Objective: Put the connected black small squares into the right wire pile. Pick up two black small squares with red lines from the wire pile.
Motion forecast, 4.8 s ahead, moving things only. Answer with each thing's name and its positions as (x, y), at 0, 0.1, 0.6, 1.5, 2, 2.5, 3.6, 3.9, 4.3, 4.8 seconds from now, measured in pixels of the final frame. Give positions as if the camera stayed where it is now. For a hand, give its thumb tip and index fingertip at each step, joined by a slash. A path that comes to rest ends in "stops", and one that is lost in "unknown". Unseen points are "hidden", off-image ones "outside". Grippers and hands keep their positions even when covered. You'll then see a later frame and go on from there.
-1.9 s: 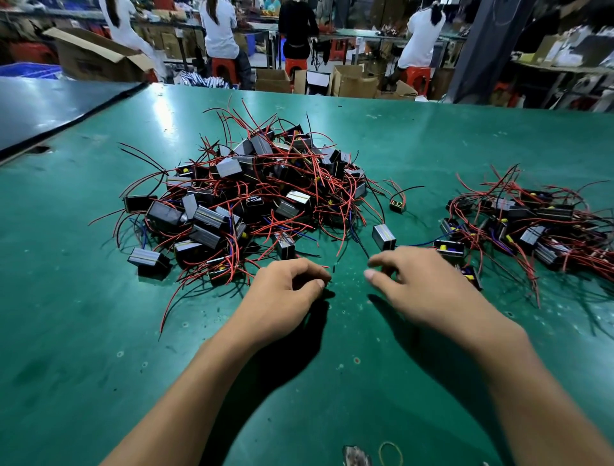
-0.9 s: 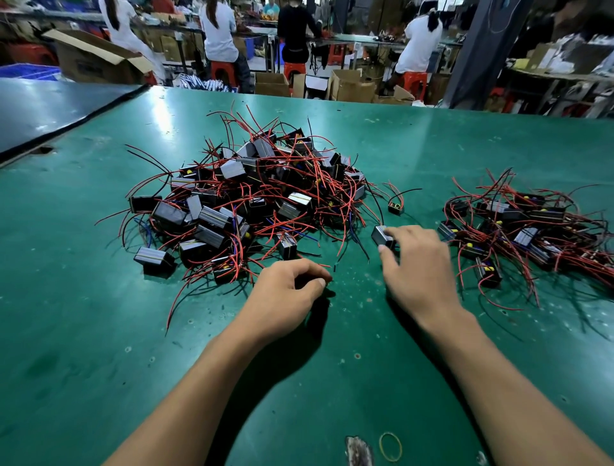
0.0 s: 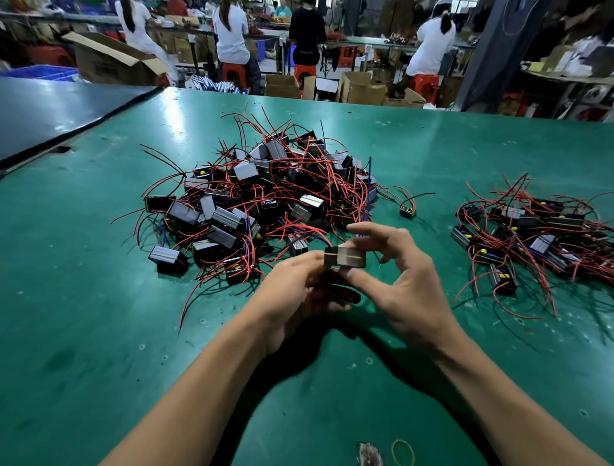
black box module with red and blue wires: (344, 258) (337, 264) (330, 267) (278, 237) (323, 288) (323, 296) (327, 302) (330, 305) (319, 291) hidden
black box module with red wires and yellow dots: (297, 246) (297, 246) (306, 243) (320, 239) (374, 274) (367, 280) (356, 287) (367, 279) (385, 283) (397, 290)
left hand: (333, 258)/(357, 261) (329, 248)/(357, 266) (331, 260)/(334, 251) (275, 230)/(275, 227) (327, 273)/(330, 271) (320, 271)/(314, 278) (344, 299)/(354, 295) (349, 302)/(353, 300) (329, 280)/(326, 280) (340, 281)/(336, 278)
right hand: (343, 275)/(351, 228) (338, 283)/(340, 234) (366, 243)/(361, 250) (318, 235)/(334, 221) (387, 286)/(376, 262) (393, 287)/(386, 267) (378, 296)/(353, 289) (375, 293)/(368, 282) (382, 290)/(389, 288) (366, 294)/(366, 291)

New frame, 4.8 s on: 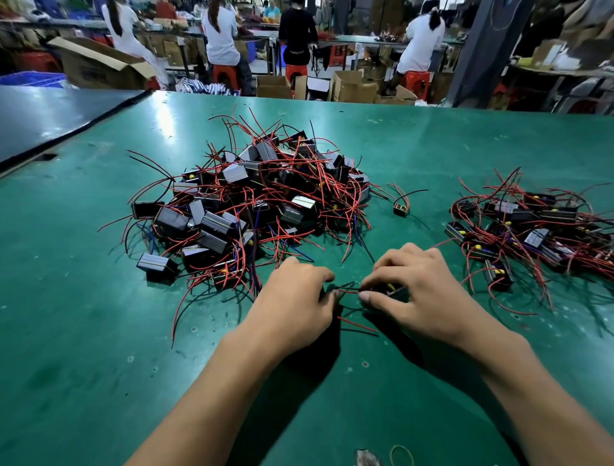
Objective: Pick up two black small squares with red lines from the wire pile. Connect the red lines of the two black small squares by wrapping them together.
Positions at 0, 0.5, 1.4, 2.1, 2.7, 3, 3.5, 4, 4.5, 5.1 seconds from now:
black box module with red wires and yellow dots: (391, 290) (385, 296) (377, 306) (371, 309) (387, 313) (387, 313) (383, 312) (382, 310) (383, 312) (385, 314)
left hand: (334, 283)/(330, 280) (316, 271)/(343, 253) (344, 266)/(358, 263) (350, 267)/(352, 271) (355, 278)/(359, 274) (352, 278)/(354, 276) (352, 277)/(353, 277) (346, 272)/(346, 273) (348, 277)/(348, 278) (354, 278)/(354, 277)
right hand: (360, 296)/(361, 292) (374, 269)/(375, 271) (358, 276)/(357, 271) (356, 281)/(349, 282) (357, 263)/(366, 284) (359, 276)/(356, 270) (359, 277)/(362, 284) (360, 278)/(359, 278) (362, 277)/(356, 269) (356, 272)/(361, 285)

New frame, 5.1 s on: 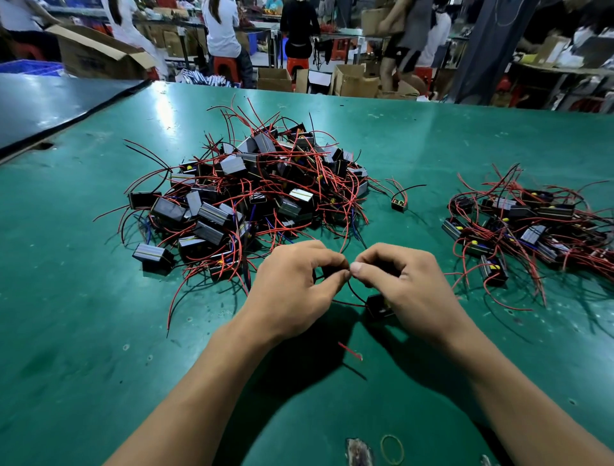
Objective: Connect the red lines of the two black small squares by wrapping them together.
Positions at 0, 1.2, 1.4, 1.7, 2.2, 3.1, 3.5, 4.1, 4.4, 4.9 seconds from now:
black box module with red wires and yellow dots: (379, 306) (369, 302) (367, 289) (372, 285) (361, 286) (375, 283) (376, 283) (369, 289) stops
left hand: (349, 270)/(349, 269) (331, 251)/(330, 249) (322, 245)/(325, 236) (360, 311)/(356, 295) (334, 289)/(338, 288) (326, 261)/(337, 244) (341, 262)/(340, 254) (338, 263)/(337, 257) (343, 266)/(340, 265) (345, 264)/(343, 262)
right hand: (352, 264)/(356, 277) (342, 280)/(347, 259) (337, 293)/(353, 272) (347, 287)/(350, 276) (336, 291)/(332, 280) (340, 277)/(345, 282) (342, 276)/(339, 279) (341, 263)/(345, 237) (345, 261)/(345, 253) (352, 262)/(349, 258)

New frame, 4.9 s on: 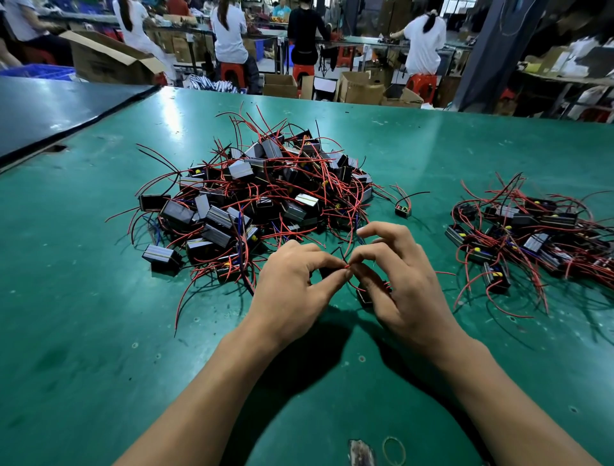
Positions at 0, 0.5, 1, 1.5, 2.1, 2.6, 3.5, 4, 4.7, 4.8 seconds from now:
left hand: (349, 269)/(347, 266) (347, 270)/(344, 267) (348, 267)/(346, 262) (350, 268)/(349, 265) (351, 272)/(350, 267) (347, 266)/(350, 261) (343, 265)/(347, 262) (341, 262)/(347, 256) stops
right hand: (356, 267)/(353, 263) (349, 267)/(361, 267) (359, 259)/(357, 260) (360, 259)/(357, 266) (356, 266)/(358, 265) (353, 269)/(354, 263) (348, 274)/(354, 262) stops

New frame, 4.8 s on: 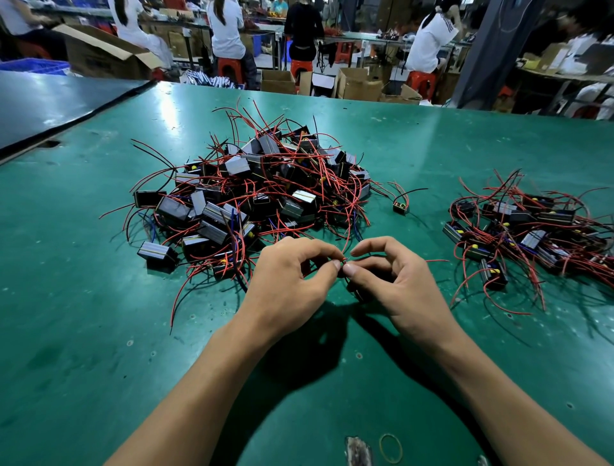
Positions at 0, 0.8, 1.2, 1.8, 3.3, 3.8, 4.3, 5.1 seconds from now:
left hand: (335, 260)/(342, 257) (343, 260)/(343, 263) (348, 266)/(347, 264) (341, 257)/(342, 260) (342, 263)/(341, 263) (345, 264)/(343, 264) (343, 264)/(343, 266) (345, 257)/(342, 250)
right hand: (344, 268)/(353, 254) (347, 265)/(347, 266) (352, 259)/(353, 273) (353, 267)/(356, 253) (354, 269)/(349, 256) (352, 263)/(354, 273) (353, 266)/(351, 258) (355, 257)/(355, 269)

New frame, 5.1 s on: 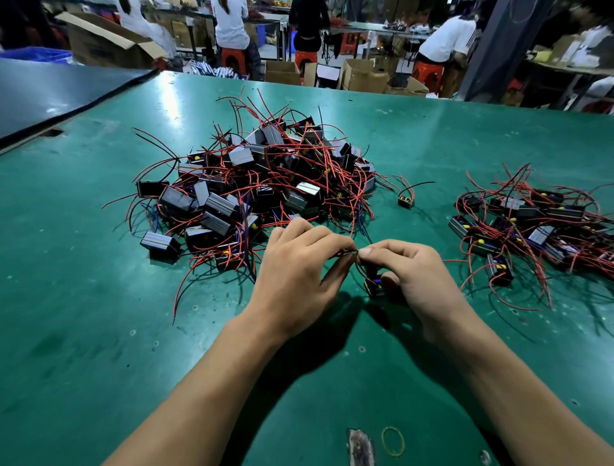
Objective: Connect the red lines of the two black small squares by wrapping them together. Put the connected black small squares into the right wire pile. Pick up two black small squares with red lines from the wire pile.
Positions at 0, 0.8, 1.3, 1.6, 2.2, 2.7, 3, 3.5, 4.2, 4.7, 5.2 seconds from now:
black box module with red and blue wires: hidden hidden (370, 258) (441, 243) (458, 220) stops
black box module with red wires and yellow dots: (375, 285) (375, 287) (422, 250) (465, 240) hidden hidden hidden (476, 239) (476, 239) (476, 239) hidden
black box module with shiny ribbed side: (308, 191) (308, 191) (308, 191) (308, 191) (308, 191) (308, 191) (308, 191) (308, 191) (308, 191) (299, 195) (304, 170)
left hand: (350, 249)/(347, 242) (324, 243)/(336, 238) (311, 229)/(317, 222) (321, 250)/(328, 244) (329, 263)/(335, 261) (327, 264)/(334, 264) (328, 264)/(334, 264) (322, 259)/(327, 260) (313, 252)/(319, 252) (306, 250)/(314, 251) (281, 207)/(301, 216)
right hand: (360, 250)/(360, 262) (358, 266)/(357, 252) (422, 226)/(425, 223) (483, 217)/(487, 215) (430, 225)/(463, 193) (401, 221)/(416, 198) (444, 222)/(455, 202) (381, 223)/(381, 215) (327, 183)/(337, 185) (280, 197)/(288, 181) (312, 178)/(303, 172)

